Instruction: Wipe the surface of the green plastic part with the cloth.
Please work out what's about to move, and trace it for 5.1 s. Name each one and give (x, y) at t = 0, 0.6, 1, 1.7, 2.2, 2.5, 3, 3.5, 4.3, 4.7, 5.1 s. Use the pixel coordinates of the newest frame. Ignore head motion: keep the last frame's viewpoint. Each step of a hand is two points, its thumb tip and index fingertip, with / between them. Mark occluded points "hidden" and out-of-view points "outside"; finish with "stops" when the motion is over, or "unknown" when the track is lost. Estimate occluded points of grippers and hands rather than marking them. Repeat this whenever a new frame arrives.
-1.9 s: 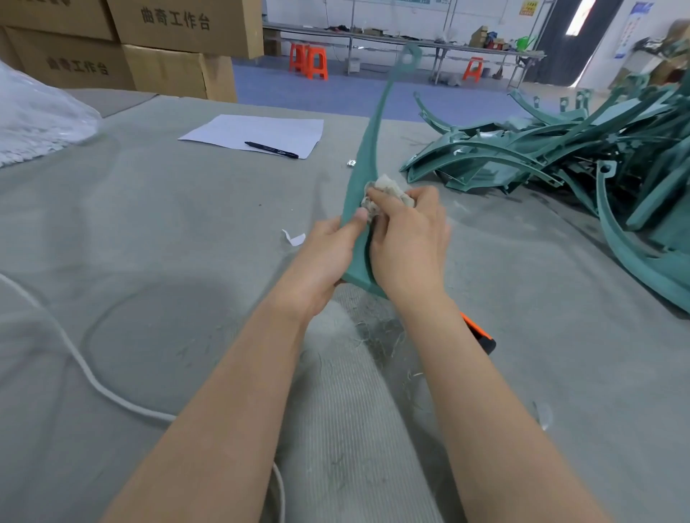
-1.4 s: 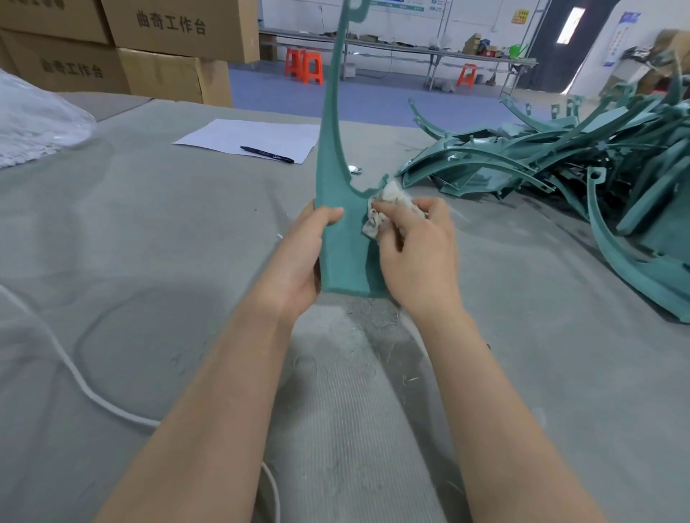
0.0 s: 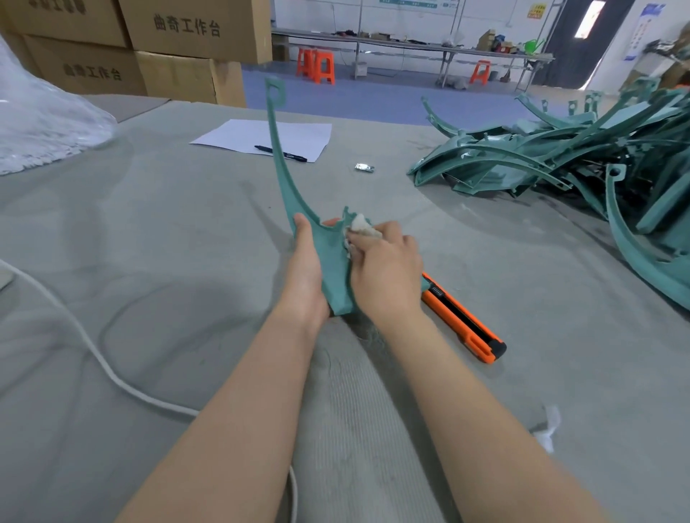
green plastic part with long curved arm: (339, 257) (338, 259) (326, 254) (339, 264) (350, 228) (344, 254) (342, 253) (343, 251) (341, 248) (341, 249) (353, 252)
off-white cloth: (361, 229) (362, 234) (341, 231) (356, 238) (324, 242) (384, 235) (361, 229) (356, 223) (357, 222) (356, 218) (378, 227)
left hand: (303, 212)/(349, 222) (303, 217)/(358, 227) (307, 216)/(355, 225) (310, 218)/(354, 231) (296, 215)/(343, 232) (299, 207)/(342, 220) (311, 202)/(357, 217) (318, 199)/(366, 215) (312, 190)/(362, 204) (323, 197)/(367, 214) (324, 201)/(369, 216)
right hand: (359, 249)/(346, 233) (359, 249)/(350, 239) (339, 246)/(330, 239) (359, 253)/(343, 242) (327, 261)/(306, 254) (383, 241)/(374, 232) (361, 233)/(366, 231) (361, 227)/(364, 231) (356, 227)/(361, 214) (353, 227)/(355, 223) (377, 231)/(383, 231)

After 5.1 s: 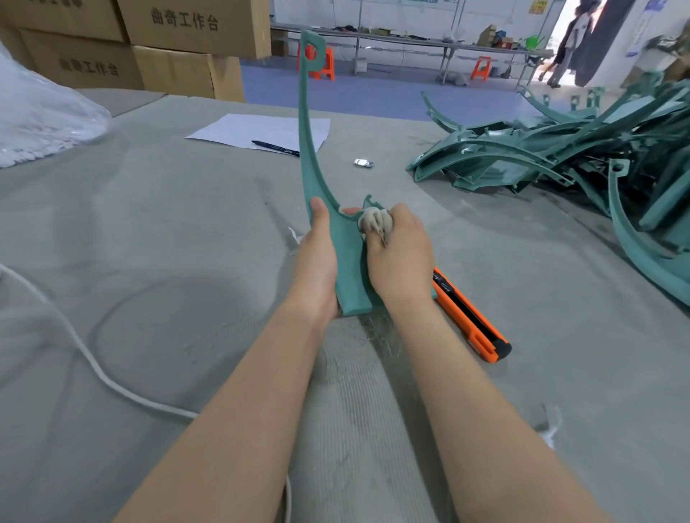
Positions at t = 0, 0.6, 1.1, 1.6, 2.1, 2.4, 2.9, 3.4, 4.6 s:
green plastic part with long curved arm: (349, 248) (330, 245) (330, 244) (333, 243) (344, 247) (360, 240) (342, 243) (320, 238) (364, 272)
off-white cloth: (375, 222) (343, 225) (339, 225) (346, 218) (367, 220) (450, 220) (389, 214) (330, 216) (407, 212)
left hand: (319, 196)/(366, 211) (308, 191)/(356, 210) (315, 192)/(357, 216) (316, 192)/(361, 213) (313, 188)/(362, 204) (311, 173)/(362, 194) (299, 182)/(359, 201) (278, 183)/(337, 195) (341, 213)/(365, 232)
right hand: (374, 226)/(381, 226) (343, 232)/(336, 223) (338, 232)/(335, 215) (349, 224)/(349, 218) (367, 225)/(371, 224) (441, 209)/(443, 222) (386, 191)/(399, 187) (340, 231)/(329, 217) (407, 208)/(398, 229)

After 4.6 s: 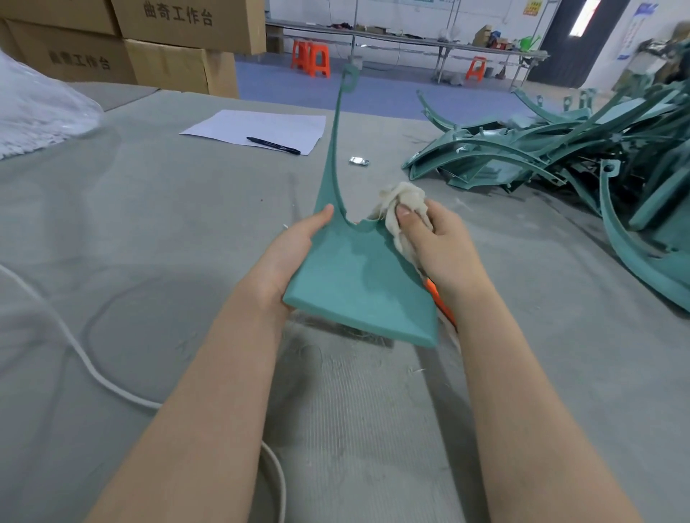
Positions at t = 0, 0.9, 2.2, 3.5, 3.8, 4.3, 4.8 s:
green plastic part with long curved arm: (360, 270) (391, 237) (346, 191) (363, 205) (392, 212) (357, 196) (364, 204)
off-white cloth: (403, 210) (427, 199) (437, 237) (397, 169) (439, 212) (389, 199) (425, 219)
left hand: (337, 210)/(362, 230) (333, 164)/(396, 208) (336, 173)/(340, 179) (372, 212)/(369, 228) (381, 211)/(369, 237) (355, 178)/(364, 179) (351, 184)/(359, 192)
right hand: (403, 206)/(394, 226) (420, 192)/(427, 230) (465, 196)/(452, 211) (392, 167)/(374, 135) (451, 210)/(445, 204) (386, 195)/(386, 193) (433, 193)/(413, 197)

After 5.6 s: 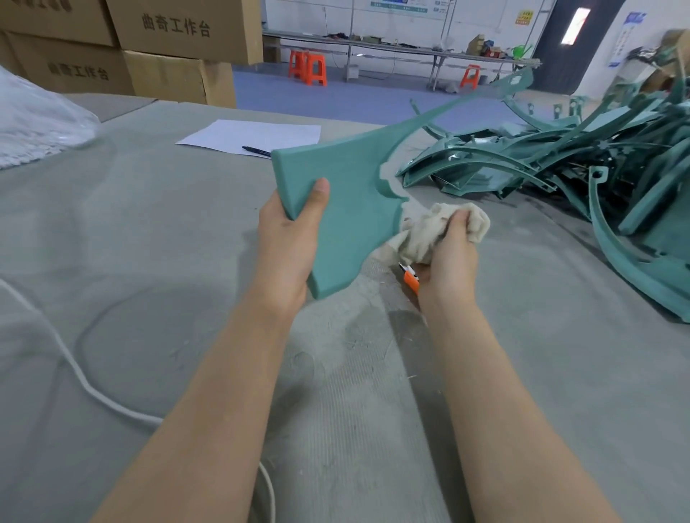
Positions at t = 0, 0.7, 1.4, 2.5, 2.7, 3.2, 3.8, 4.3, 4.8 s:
green plastic part with long curved arm: (350, 205) (344, 211) (321, 178) (343, 172) (320, 182) (356, 212) (380, 217) (391, 276) (403, 244)
off-white cloth: (433, 231) (393, 218) (357, 221) (371, 196) (293, 219) (394, 203) (347, 279) (320, 306) (370, 248)
left hand: (323, 180)/(329, 181) (320, 189)/(328, 190) (295, 176)/(319, 174) (340, 181)/(378, 185) (248, 158)/(314, 170) (343, 197)/(365, 192) (349, 199)/(369, 201) (386, 243)/(394, 245) (339, 161)/(431, 200)
right hand: (451, 206)/(425, 211) (383, 220)/(387, 203) (345, 220)/(331, 217) (345, 200)/(362, 176) (269, 238)/(275, 185) (399, 210)/(400, 180) (369, 232)/(365, 209) (389, 212)/(397, 221) (429, 177)/(425, 225)

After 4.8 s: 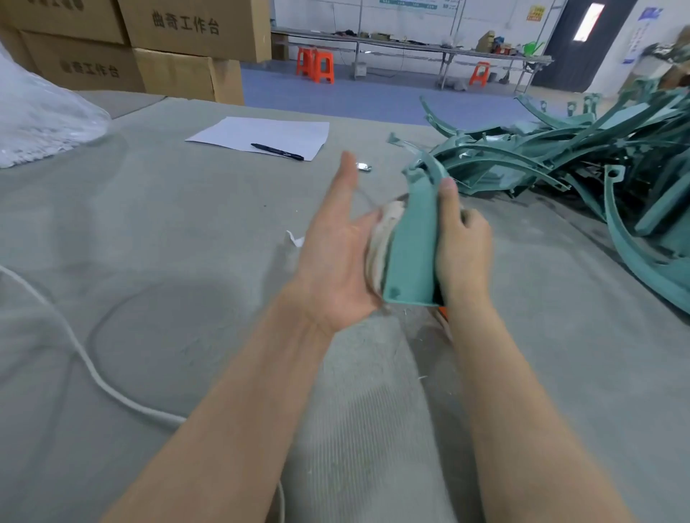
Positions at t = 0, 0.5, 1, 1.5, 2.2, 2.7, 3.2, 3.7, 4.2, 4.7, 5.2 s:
green plastic part with long curved arm: (414, 243) (426, 236) (447, 252) (400, 220) (422, 209) (424, 226) (402, 227) (408, 229) (422, 225) (456, 211) (427, 206)
off-white cloth: (382, 246) (404, 234) (434, 218) (325, 205) (304, 206) (358, 206) (338, 208) (344, 204) (354, 214) (374, 216) (348, 221)
left hand: (351, 157)/(445, 198) (360, 147)/(449, 177) (417, 229)/(405, 165) (301, 191)/(339, 224) (314, 220)/(314, 219) (346, 215)/(356, 202) (330, 214)/(337, 242) (335, 207)/(351, 229) (349, 210)/(342, 252) (367, 210)/(381, 224) (342, 221)/(352, 223)
right hand: (442, 174)/(437, 224) (452, 184)/(424, 228) (475, 193)/(467, 235) (455, 182)/(455, 203) (479, 190)/(462, 193) (485, 200)/(473, 212) (465, 187)/(458, 199) (472, 189)/(462, 203) (492, 189)/(480, 207) (530, 199)/(513, 209) (496, 168)/(486, 179)

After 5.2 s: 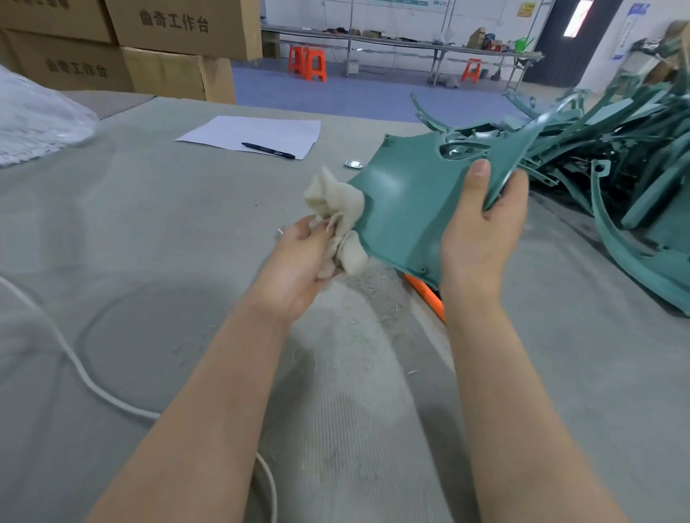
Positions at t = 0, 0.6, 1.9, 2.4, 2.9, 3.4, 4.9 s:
green plastic part with long curved arm: (415, 203) (417, 213) (383, 175) (425, 159) (365, 165) (311, 145) (475, 143)
off-white cloth: (337, 219) (336, 220) (336, 217) (350, 221) (337, 239) (267, 205) (377, 185)
left hand: (332, 219)/(342, 220) (328, 225)/(343, 230) (334, 221)/(346, 218) (352, 210)/(376, 222) (341, 229)/(355, 224) (278, 191)/(277, 205) (381, 193)/(377, 213)
right hand: (481, 164)/(473, 175) (482, 181)/(466, 188) (404, 191)/(394, 187) (445, 175)/(439, 169) (382, 187)/(373, 181) (403, 184)/(399, 193) (489, 147)/(485, 143)

